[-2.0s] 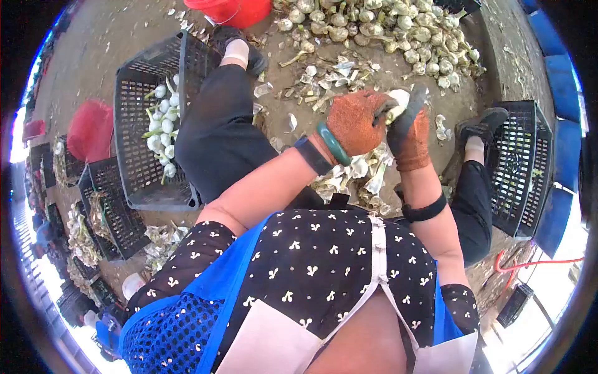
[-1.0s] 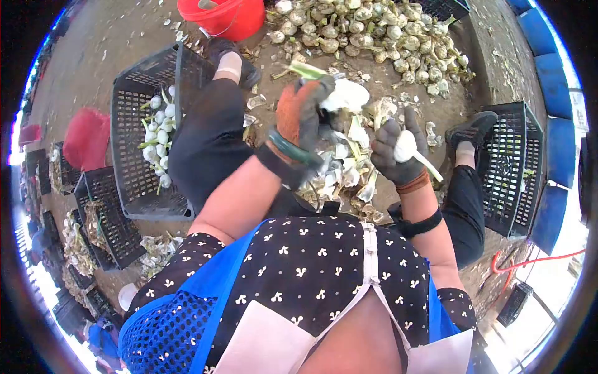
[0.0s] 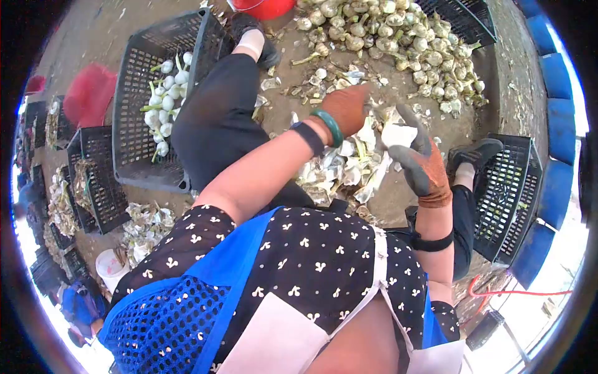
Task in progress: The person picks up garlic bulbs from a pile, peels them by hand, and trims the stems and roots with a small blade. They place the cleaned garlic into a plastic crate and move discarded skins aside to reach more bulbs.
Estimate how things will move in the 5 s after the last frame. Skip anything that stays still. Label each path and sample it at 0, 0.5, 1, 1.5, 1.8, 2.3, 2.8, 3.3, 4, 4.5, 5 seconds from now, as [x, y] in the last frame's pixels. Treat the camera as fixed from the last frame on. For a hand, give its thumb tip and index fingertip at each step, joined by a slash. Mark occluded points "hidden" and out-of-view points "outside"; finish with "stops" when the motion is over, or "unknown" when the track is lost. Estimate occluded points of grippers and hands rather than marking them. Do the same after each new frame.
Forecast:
garlic bulb with stem: [398, 137] [234, 26] hidden hidden hidden hidden hidden hidden hidden hidden hidden
garlic bulb with stem: hidden hidden hidden [368, 76] [378, 114] [379, 128] [384, 128] [405, 123] [410, 148] [393, 126] [386, 125]
small metal blade: hidden hidden [306, 54] [341, 81] [358, 103] [354, 111] [356, 102] hidden hidden hidden hidden
left hand: [369, 109]/[368, 92] [285, 62]/[296, 47] [308, 56]/[314, 56] [338, 93]/[341, 77] [361, 109]/[362, 99] [365, 120]/[365, 114] [373, 112]/[373, 109] [379, 116]/[380, 107] [360, 83]/[359, 90] [375, 119]/[378, 103] [381, 146]/[381, 119]
right hand: [396, 142]/[398, 113] [379, 104]/[382, 87] [352, 49]/[355, 40] [361, 87]/[370, 68] [370, 124]/[381, 93] [371, 136]/[381, 109] [369, 149]/[391, 100] [422, 114]/[389, 110] [423, 111]/[414, 120] [402, 124]/[393, 114] [424, 118]/[415, 113]

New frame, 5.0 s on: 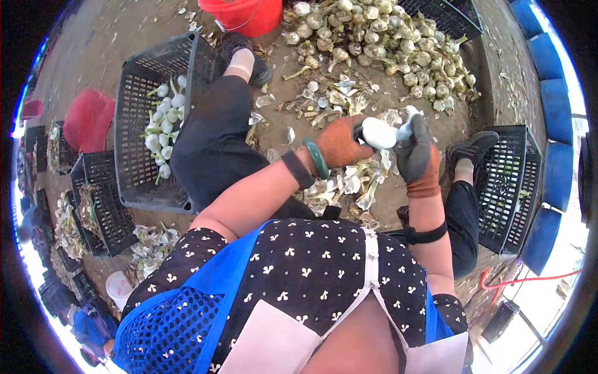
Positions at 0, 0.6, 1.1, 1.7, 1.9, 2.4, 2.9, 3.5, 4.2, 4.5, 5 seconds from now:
garlic bulb with stem: [378, 133] [430, 122] hidden hidden hidden hidden hidden hidden hidden hidden hidden
garlic bulb with stem: hidden hidden hidden [419, 98] [401, 98] [379, 125] [376, 129] [389, 133] [385, 151] [380, 143] [376, 144]
small metal blade: hidden hidden hidden hidden [376, 113] [362, 124] [360, 132] hidden hidden hidden hidden
left hand: [375, 154]/[373, 128] [370, 132]/[374, 127] [355, 123]/[357, 121] [364, 127]/[364, 125] [378, 116]/[380, 118] [363, 131]/[364, 131] [360, 126]/[360, 119] [363, 136]/[371, 129] [340, 115]/[339, 103] [358, 117]/[343, 89] [364, 143]/[365, 127]
right hand: [415, 121]/[406, 117] [445, 130]/[437, 112] [442, 96]/[454, 94] [425, 93]/[421, 89] [403, 108]/[400, 97] [364, 143]/[389, 115] [365, 143]/[377, 120] [396, 116]/[382, 117] [407, 122]/[379, 127] [392, 137]/[386, 122] [378, 138]/[380, 129]

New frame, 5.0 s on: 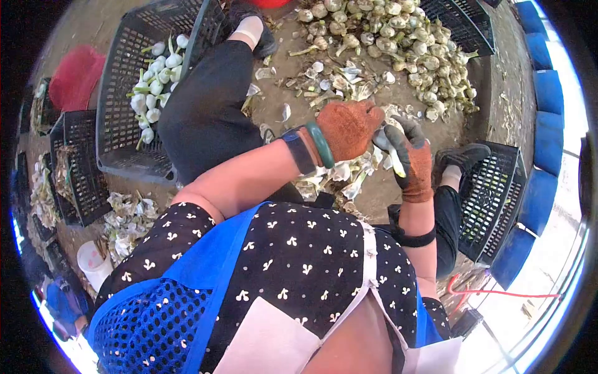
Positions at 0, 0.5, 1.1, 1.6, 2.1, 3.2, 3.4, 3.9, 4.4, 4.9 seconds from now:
garlic bulb with stem: [385, 137] [379, 149] [380, 136] [379, 131] [378, 124] hidden hidden hidden hidden hidden
garlic bulb with stem: hidden hidden hidden hidden hidden [386, 98] [386, 120] [385, 130] [391, 140] [385, 123]
small metal blade: hidden hidden hidden hidden hidden [363, 96] [371, 113] [368, 121] [364, 104] hidden
left hand: [374, 134]/[377, 117] [376, 138]/[379, 124] [382, 156]/[367, 142] [375, 141]/[377, 125] [371, 138]/[379, 132] [359, 103]/[366, 93] [370, 116]/[371, 106] [362, 122]/[366, 115] [383, 123]/[376, 129] [368, 123]/[360, 122]
right hand: [390, 131]/[390, 122] [388, 141]/[383, 128] [391, 128]/[388, 119] [405, 125]/[412, 113] [396, 128]/[400, 112] [378, 102]/[392, 87] [376, 127]/[390, 102] [373, 138]/[387, 114] [408, 125]/[384, 114] [397, 123]/[385, 112]

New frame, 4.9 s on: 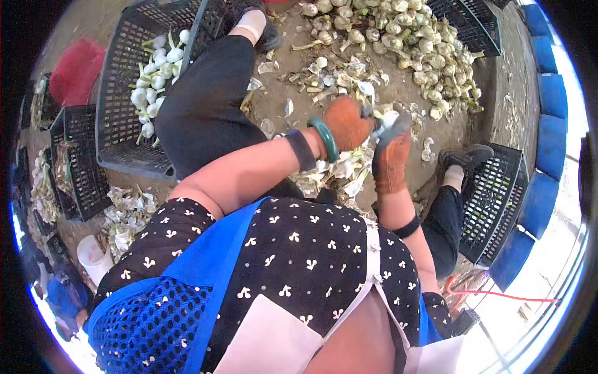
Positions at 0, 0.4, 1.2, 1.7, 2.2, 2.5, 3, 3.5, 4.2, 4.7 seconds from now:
garlic bulb with stem: [390, 122] [405, 141] [392, 140] [393, 139] [391, 138] [394, 128] [386, 114] [289, 2] hidden hidden
long-stemmed garlic bulb: [435, 113] [435, 113] [435, 113] [435, 113] [435, 113] [435, 113] [435, 113] [435, 113] [427, 118] [389, 119]
small metal blade: hidden hidden hidden hidden hidden [373, 131] [365, 115] [345, 100] [366, 108] [374, 111]
left hand: [372, 122]/[364, 120] [372, 107]/[367, 110] [374, 143]/[377, 132] [381, 138]/[380, 125] [377, 126]/[374, 114] [386, 146]/[376, 132] [376, 128]/[382, 130] [307, 56]/[338, 39] [367, 86]/[364, 92] [374, 115]/[377, 106]
right hand: [402, 122]/[390, 111] [426, 119]/[409, 124] [390, 135]/[407, 115] [406, 135]/[414, 108] [406, 118]/[402, 102] [412, 115]/[413, 105] [405, 117]/[401, 99] [387, 125]/[391, 115] [425, 113]/[426, 124] [379, 129]/[393, 102]

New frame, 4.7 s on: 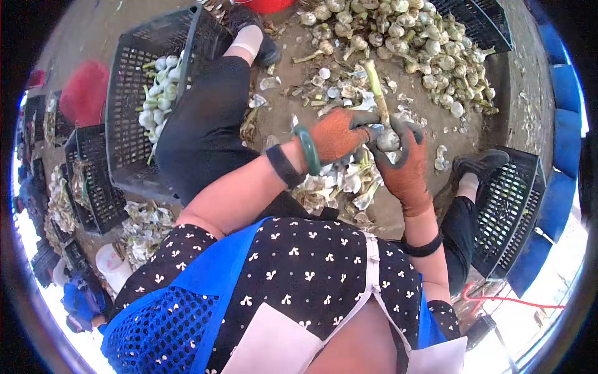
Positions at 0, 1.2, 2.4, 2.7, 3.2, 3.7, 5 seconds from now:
long-stemmed garlic bulb: [388, 139] [390, 145] [383, 173] [386, 150] [375, 132] [376, 134] hidden
small metal blade: [373, 131] hidden hidden hidden hidden hidden [311, 91]
left hand: [372, 135]/[376, 124] [377, 158]/[383, 143] [365, 148]/[372, 132] [380, 154]/[374, 131] [375, 151]/[365, 144] [375, 148]/[373, 156] [312, 74]/[320, 76]
right hand: [379, 150]/[393, 119] [376, 149]/[377, 139] [394, 151]/[385, 145] [402, 143]/[397, 131] [386, 152]/[398, 136] [405, 134]/[416, 130] [409, 55]/[399, 52]

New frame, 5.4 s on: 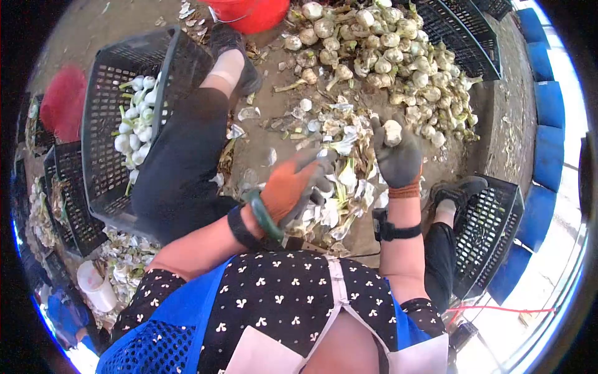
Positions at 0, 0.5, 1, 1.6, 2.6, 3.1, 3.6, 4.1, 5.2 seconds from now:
garlic bulb with stem: [392, 133] [381, 199] [360, 220] [360, 221] [368, 206] [378, 211] [383, 181] hidden hidden
small metal blade: [320, 155] [349, 194] [345, 204] [346, 208] [332, 214] [325, 217] hidden hidden [357, 174]
left hand: [325, 160]/[331, 159] [343, 207]/[350, 191] [346, 212]/[353, 200] [345, 217]/[351, 201] [349, 209]/[358, 197] [344, 199]/[353, 190] [322, 163]/[325, 156] [316, 162]/[320, 152] [355, 182]/[365, 163]
right hand: [414, 128]/[396, 117] [375, 209]/[382, 186] [350, 229]/[364, 203] [351, 229]/[362, 201] [392, 194]/[371, 183] [360, 204]/[356, 190] [400, 167]/[382, 159] [383, 27]/[389, 22] [386, 176]/[393, 151]

